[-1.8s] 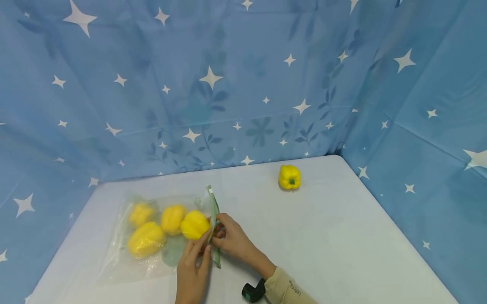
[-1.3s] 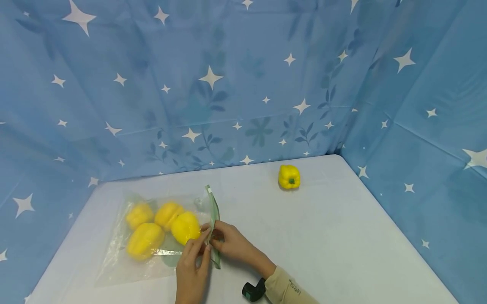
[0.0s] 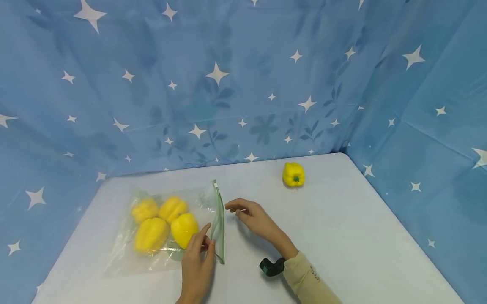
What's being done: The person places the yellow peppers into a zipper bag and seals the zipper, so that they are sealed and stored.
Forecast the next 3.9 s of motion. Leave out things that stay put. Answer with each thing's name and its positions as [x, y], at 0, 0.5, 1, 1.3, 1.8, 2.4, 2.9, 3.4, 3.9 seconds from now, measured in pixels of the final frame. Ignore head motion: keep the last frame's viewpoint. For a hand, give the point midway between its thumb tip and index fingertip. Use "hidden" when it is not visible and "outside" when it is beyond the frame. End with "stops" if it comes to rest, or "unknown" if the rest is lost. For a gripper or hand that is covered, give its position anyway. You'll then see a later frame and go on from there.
yellow bell pepper: [294, 175] [294, 175] [292, 174] [292, 173] [292, 175] [286, 175] [267, 185] [238, 205] [228, 219]
right hand: [233, 210] [275, 174] [296, 166] [296, 171] [299, 174] [294, 174] [275, 183] [247, 202] [235, 215]

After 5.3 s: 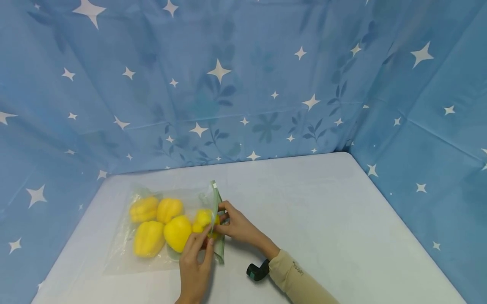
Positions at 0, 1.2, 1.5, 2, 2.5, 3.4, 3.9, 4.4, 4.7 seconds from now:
clear zipper bag: [169, 225] [168, 228] [169, 227] [169, 225] [167, 225] [170, 225] [183, 224] [193, 223] [193, 222]
yellow bell pepper: [206, 224] [220, 215] stops
left hand: [216, 234] [224, 236] [223, 235] [223, 234] [217, 230] [217, 200] [227, 173] [240, 176] [241, 179]
right hand: [215, 220] [234, 207] [235, 199] [228, 200] [225, 210] [230, 206] [240, 205] [248, 201] [246, 189]

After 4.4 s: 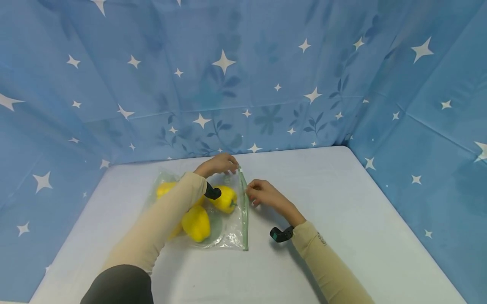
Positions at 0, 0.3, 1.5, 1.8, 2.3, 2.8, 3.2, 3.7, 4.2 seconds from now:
left hand: [242, 167] [243, 169] [242, 168] [242, 167] [242, 167] [239, 166] [237, 190] [238, 197] [235, 201]
right hand: [250, 191] [248, 180] [243, 176] [244, 181] [244, 188] stops

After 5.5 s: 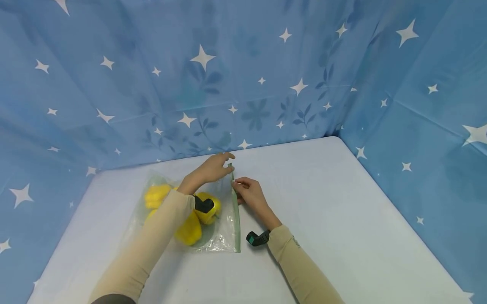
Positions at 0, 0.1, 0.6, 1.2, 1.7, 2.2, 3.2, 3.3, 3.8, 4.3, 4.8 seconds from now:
clear zipper bag: [185, 213] [185, 213] [185, 213] [186, 213] [185, 213] [188, 211] [189, 211] [189, 211] [189, 210] [192, 207] [192, 205]
left hand: [238, 163] [239, 161] [239, 163] [238, 168] [236, 166] [235, 163] [233, 163] [231, 164] [231, 163] [229, 158] [229, 155]
right hand: [236, 184] [236, 184] [236, 185] [236, 185] [236, 185] [237, 189] [239, 200] [240, 200] [240, 199] [242, 202] [247, 208]

